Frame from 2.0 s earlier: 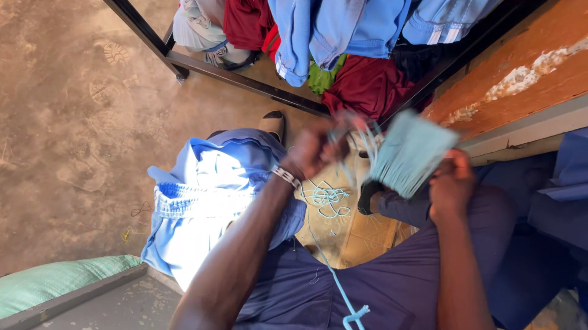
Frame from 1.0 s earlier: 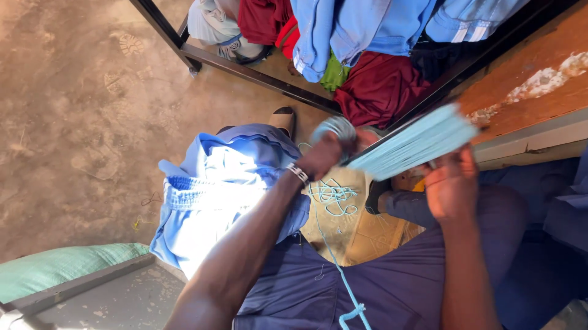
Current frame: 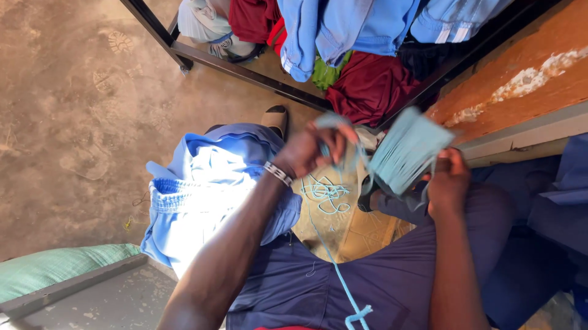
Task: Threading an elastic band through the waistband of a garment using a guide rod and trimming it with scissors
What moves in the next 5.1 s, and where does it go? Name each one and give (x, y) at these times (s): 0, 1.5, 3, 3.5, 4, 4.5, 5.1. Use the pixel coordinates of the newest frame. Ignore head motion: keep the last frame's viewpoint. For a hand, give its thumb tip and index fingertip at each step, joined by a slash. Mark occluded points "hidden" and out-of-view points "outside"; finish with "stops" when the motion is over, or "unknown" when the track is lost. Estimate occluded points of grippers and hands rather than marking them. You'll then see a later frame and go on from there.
flat spool of light blue cord: (407, 151) (393, 148) (381, 183) (399, 145) (369, 187) (428, 127) (402, 158)
loose light blue cord: (331, 174) (327, 192) (289, 100) (330, 200) (288, 91) (352, 196) (226, 93)
left hand: (335, 139)/(355, 136) (348, 153)/(353, 147) (245, 69)/(263, 85) (359, 155)/(371, 167) (289, 84)/(300, 81) (358, 195)/(379, 202) (236, 86)/(231, 55)
right hand: (441, 153)/(435, 155) (431, 149)/(424, 153) (402, 169)/(400, 171) (431, 148)/(431, 143) (391, 161)/(385, 159) (455, 154)/(456, 156) (430, 162)/(426, 164)

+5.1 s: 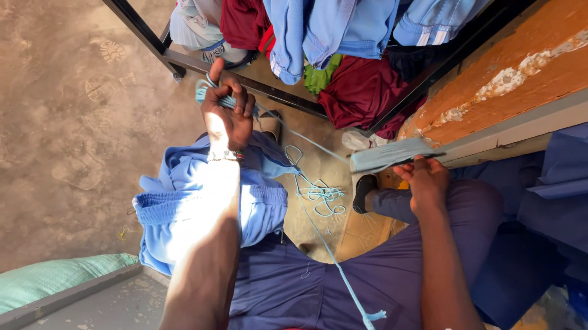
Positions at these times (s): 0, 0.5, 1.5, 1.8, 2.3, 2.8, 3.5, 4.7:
flat spool of light blue cord: (392, 155) (390, 162) (349, 171) (406, 120) (345, 197) (412, 128) (413, 124) (355, 187)
loose light blue cord: (219, 95) (222, 99) (319, 131) (355, 196) (284, 102) (348, 175) (340, 189) (274, 101)
left hand: (228, 89)/(223, 59) (234, 83)/(241, 73) (334, 144)/(340, 145) (356, 173)/(361, 182) (300, 98)/(316, 98) (336, 147)/(344, 161) (345, 181)/(344, 190) (290, 94)/(295, 93)
right hand: (419, 158)/(415, 160) (401, 167)/(402, 170) (386, 162)/(379, 160) (432, 147)/(437, 148) (367, 179)/(362, 181) (436, 154)/(439, 156) (441, 148)/(439, 147) (378, 169)/(375, 165)

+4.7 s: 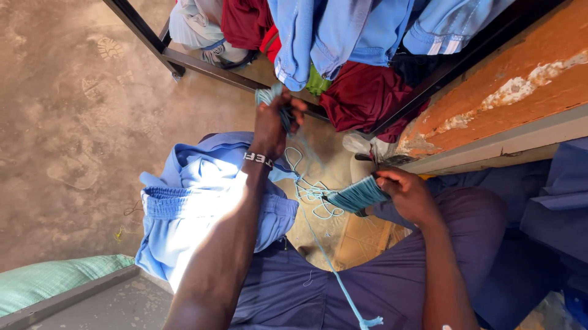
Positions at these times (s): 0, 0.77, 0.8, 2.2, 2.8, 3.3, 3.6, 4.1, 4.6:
flat spool of light blue cord: (358, 194) (355, 190) (354, 189) (382, 188) (394, 173) (368, 112) (357, 62) stops
loose light blue cord: (277, 105) (276, 99) (282, 106) (326, 124) (319, 186) (320, 187) (320, 177) (338, 177) (343, 169)
left hand: (294, 99)/(299, 98) (294, 94)/(299, 97) (298, 100)/(307, 97) (325, 105)/(332, 109) (308, 145)/(299, 145) (315, 153)/(309, 148) (333, 143)/(334, 134) (306, 165)/(312, 163) (375, 161)/(374, 148)
right hand: (382, 176)/(379, 171) (386, 176)/(382, 175) (386, 175)/(383, 177) (395, 177)/(394, 174) (400, 165)/(402, 166) (385, 124)/(383, 124) (396, 128)/(394, 117) outside/(523, 275) (390, 173)/(377, 168)

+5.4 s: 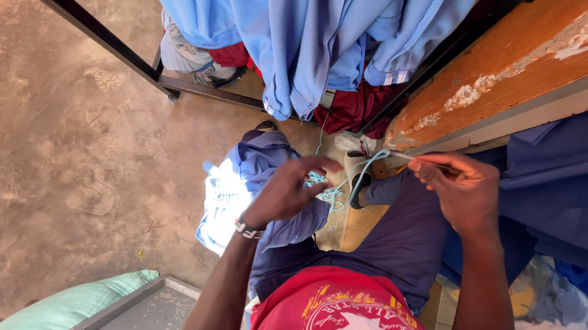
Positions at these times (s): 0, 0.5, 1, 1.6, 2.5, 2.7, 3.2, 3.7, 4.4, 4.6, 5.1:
light blue trousers with elastic waistband: (248, 188) (248, 188) (248, 188) (248, 188) (248, 188) (248, 188) (292, 205) (411, 202) (385, 202) (396, 203) (386, 203)
thin metal guide rod: (415, 159) (407, 170) (411, 172) (406, 162) (427, 161) (430, 158) (440, 151) (453, 142) (499, 135) (502, 128) (438, 162)
loose light blue cord: (335, 186) (354, 187) (356, 195) (358, 200) (323, 197) (314, 191) (323, 210) (335, 236) hidden hidden hidden
left hand: (328, 186)/(342, 173) (365, 165)/(382, 168) (373, 183)/(382, 182) (360, 170)/(365, 166) (273, 162)/(269, 162) (236, 180)/(226, 182) (275, 156)/(271, 148) (390, 187)/(377, 176) (323, 172)/(305, 168) (353, 190)/(358, 182) (374, 200)/(401, 185)
right hand: (415, 164)/(416, 160) (405, 174)/(406, 170) (414, 168)/(414, 172) (403, 163)/(388, 174) (420, 162)/(406, 175) (364, 169)/(357, 178) (332, 201)/(351, 183) (405, 189)/(460, 181) (452, 162)/(491, 178) (451, 157)/(489, 171) (446, 178)/(453, 197)

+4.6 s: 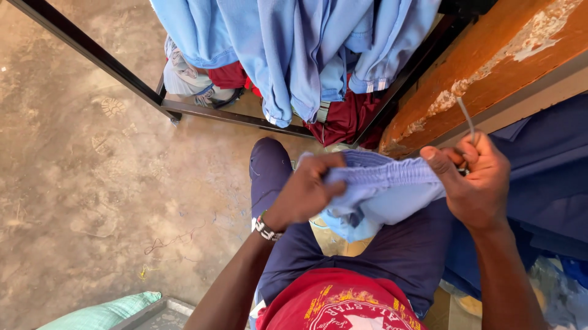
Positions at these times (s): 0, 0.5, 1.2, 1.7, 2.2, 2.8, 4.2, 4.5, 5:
light blue trousers with elastic waistband: (375, 191) (359, 193) (342, 201) (347, 211) (360, 226) (361, 217) (338, 229) (341, 237) (328, 240)
thin metal guide rod: (468, 122) (415, 156) (402, 193) hidden hidden hidden hidden hidden hidden
left hand: (340, 186)/(343, 178) (359, 194)/(381, 177) (366, 213)/(383, 187) (379, 221)/(399, 200) (366, 197)/(363, 197) (350, 206)/(349, 205) (359, 202)/(356, 203) (339, 229)/(333, 216) (348, 205)/(342, 211)
right hand: (427, 151)/(462, 162) (422, 169)/(433, 188) (391, 193)/(405, 195) (367, 204)/(356, 178) (369, 189)/(363, 187) (387, 190)/(387, 189) (357, 210)/(352, 193) (400, 193)/(409, 204) (375, 208)/(372, 191)

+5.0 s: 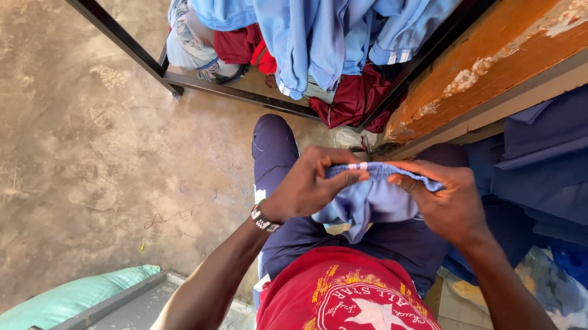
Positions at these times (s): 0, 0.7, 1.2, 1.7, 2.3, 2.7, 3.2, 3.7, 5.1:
light blue trousers with elastic waistband: (369, 194) (378, 201) (377, 199) (389, 188) (378, 178) (373, 188) (370, 195) (380, 201) (367, 151)
left hand: (369, 175)/(361, 183) (379, 190)/(382, 180) (372, 183)/(372, 189) (373, 167)/(342, 184) (357, 147)/(313, 164) (371, 168)/(371, 169) (363, 179)/(360, 185) (354, 202)/(351, 197) (371, 144)/(356, 174)
right hand: (393, 183)/(390, 166) (377, 180)/(376, 166) (383, 177)/(392, 175) (449, 169)/(443, 182) (461, 171)/(458, 146) (387, 162)/(391, 156) (388, 161)/(382, 163) (404, 166)/(412, 173) (459, 128)/(430, 141)

